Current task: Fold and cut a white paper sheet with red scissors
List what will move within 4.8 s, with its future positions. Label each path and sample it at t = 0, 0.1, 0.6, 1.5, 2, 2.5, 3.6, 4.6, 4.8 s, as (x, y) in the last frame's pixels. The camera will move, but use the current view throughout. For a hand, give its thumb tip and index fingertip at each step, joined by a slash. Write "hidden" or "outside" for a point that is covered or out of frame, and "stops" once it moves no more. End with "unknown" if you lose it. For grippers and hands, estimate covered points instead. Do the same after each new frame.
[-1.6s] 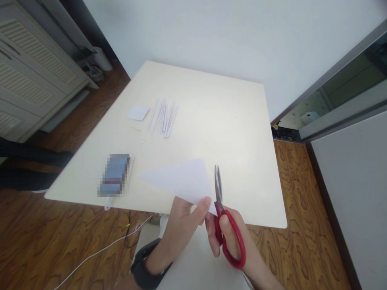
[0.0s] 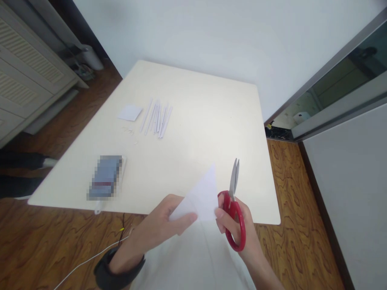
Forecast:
red-handled scissors: (232, 204) (236, 203) (242, 193) (186, 206) (177, 194) (194, 202) (160, 213) (146, 227) (142, 226)
triangular folded white paper: (201, 201) (205, 200) (209, 186) (151, 184) (151, 188) (148, 197) (132, 210) stops
left hand: (196, 212)/(182, 229) (200, 213)/(186, 229) (195, 191)/(188, 205) (165, 189)/(143, 209) (160, 201)/(139, 217) (133, 200)/(149, 201) (136, 206)/(134, 220) (148, 189)/(137, 201) (151, 190)/(136, 205)
right hand: (214, 210)/(220, 214) (217, 208)/(224, 214) (222, 195)/(227, 206) (186, 205)/(165, 220) (161, 189)/(164, 197) (173, 198)/(177, 205) (148, 212)/(146, 218) (130, 222)/(138, 232) (128, 223)/(129, 230)

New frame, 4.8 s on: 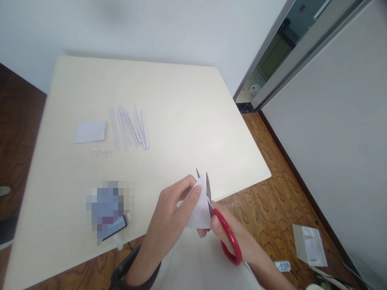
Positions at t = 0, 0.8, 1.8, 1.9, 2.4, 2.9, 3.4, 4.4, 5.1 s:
red-handled scissors: (215, 215) (217, 213) (212, 211) (212, 211) (208, 207) (209, 171) (203, 149) (206, 164) (197, 181)
triangular folded white paper: (199, 209) (201, 210) (196, 210) (195, 211) (191, 209) (180, 184) (186, 166) (194, 182) (188, 190)
left hand: (201, 189)/(196, 206) (201, 188)/(189, 204) (197, 186)/(191, 202) (197, 186)/(191, 202) (195, 183)/(189, 197) (182, 166)/(177, 174) (186, 156)/(182, 163) (194, 170)/(193, 177) (188, 178)/(187, 185)
right hand: (210, 216)/(201, 226) (205, 217)/(211, 230) (200, 214)/(208, 237) (201, 213)/(209, 239) (200, 206)/(194, 230) (206, 167)/(201, 180) (200, 150)/(200, 157) (209, 163)/(199, 171) (195, 183)/(197, 188)

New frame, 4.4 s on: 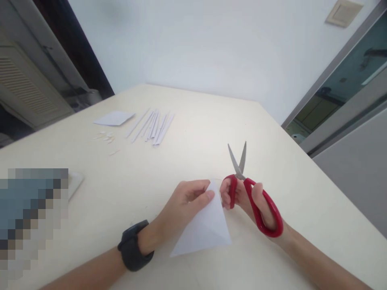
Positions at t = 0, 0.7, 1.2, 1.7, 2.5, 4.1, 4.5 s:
red-handled scissors: (246, 184) (215, 225) (210, 237) (213, 240) (217, 246) stops
triangular folded white paper: (206, 227) (182, 248) (178, 255) (184, 256) (185, 256) (183, 260) (182, 261)
left hand: (214, 192)/(207, 212) (195, 207)/(185, 229) (186, 208)/(177, 229) (187, 211)/(180, 234) (189, 212)/(183, 236) (188, 212)/(176, 242) (187, 213)/(182, 241)
right hand: (256, 180)/(225, 200) (209, 230)/(210, 253) (209, 252)/(212, 279) unknown

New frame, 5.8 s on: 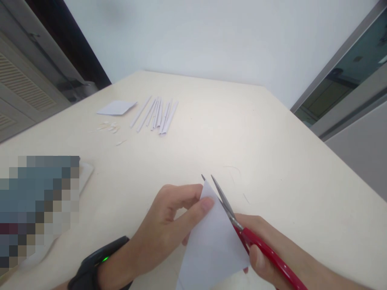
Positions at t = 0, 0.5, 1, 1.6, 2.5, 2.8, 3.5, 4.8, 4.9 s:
red-handled scissors: (242, 230) (242, 231) (241, 230) (242, 231) (242, 232) (242, 231) (243, 233) (257, 193) (256, 193)
triangular folded white paper: (211, 245) (213, 247) (218, 251) (215, 248) (214, 248) (214, 248) (215, 249) (212, 221) (211, 219)
left hand: (212, 202)/(207, 229) (216, 204)/(210, 230) (216, 208)/(205, 236) (216, 204)/(211, 232) (216, 206)/(208, 231) (217, 204)/(209, 230) (217, 206)/(208, 234) (231, 226)/(243, 221) (230, 223)/(241, 217)
right hand: (230, 259)/(239, 271) (233, 253)/(235, 260) (231, 249)/(246, 260) (226, 256)/(236, 270) (231, 254)/(236, 268) (229, 251)/(236, 272) (224, 254)/(238, 280) (237, 220)/(247, 225) (237, 219)/(246, 224)

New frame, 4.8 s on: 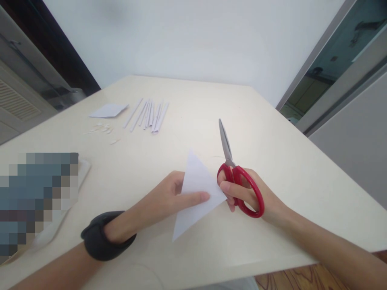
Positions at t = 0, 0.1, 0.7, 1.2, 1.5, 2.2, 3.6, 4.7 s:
red-handled scissors: (233, 169) (232, 170) (231, 165) (230, 169) (230, 169) (235, 163) (242, 155) (232, 168)
triangular folded white paper: (197, 193) (196, 192) (193, 184) (194, 180) (196, 177) (197, 186) (206, 178) (196, 180)
left hand: (212, 195)/(222, 191) (211, 193)/(220, 189) (204, 186)/(207, 187) (203, 182)/(205, 173) (188, 153)/(203, 150) (211, 196)/(215, 182) (211, 219)/(220, 202) (198, 173)/(205, 170)
right hand: (217, 191)/(225, 194) (217, 190)/(225, 193) (219, 177)/(219, 185) (219, 189)/(221, 188) (219, 189)/(222, 188) (223, 180)/(227, 185) (228, 171)/(232, 175) (218, 179)/(223, 184)

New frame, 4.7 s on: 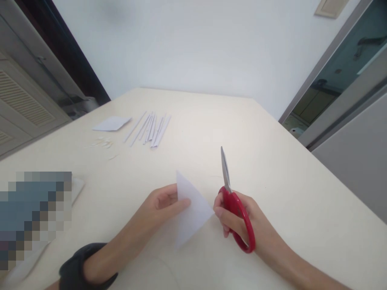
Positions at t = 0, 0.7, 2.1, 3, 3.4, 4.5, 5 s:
red-handled scissors: (230, 197) (223, 209) (244, 186) (235, 189) (238, 183) (224, 207) (220, 217)
triangular folded white paper: (190, 209) (193, 235) (203, 188) (197, 203) (196, 209) (190, 242) (192, 269)
left hand: (193, 201)/(201, 196) (201, 211)/(199, 224) (209, 223)/(211, 218) (203, 241)/(204, 245) (205, 246)/(202, 252) (203, 225)/(203, 239) (203, 230)/(190, 254)
right hand: (215, 210)/(219, 216) (210, 223)/(214, 227) (220, 204)/(228, 197) (213, 212)/(219, 204) (219, 207)/(223, 194) (206, 235)/(213, 228) (203, 239)/(215, 236)

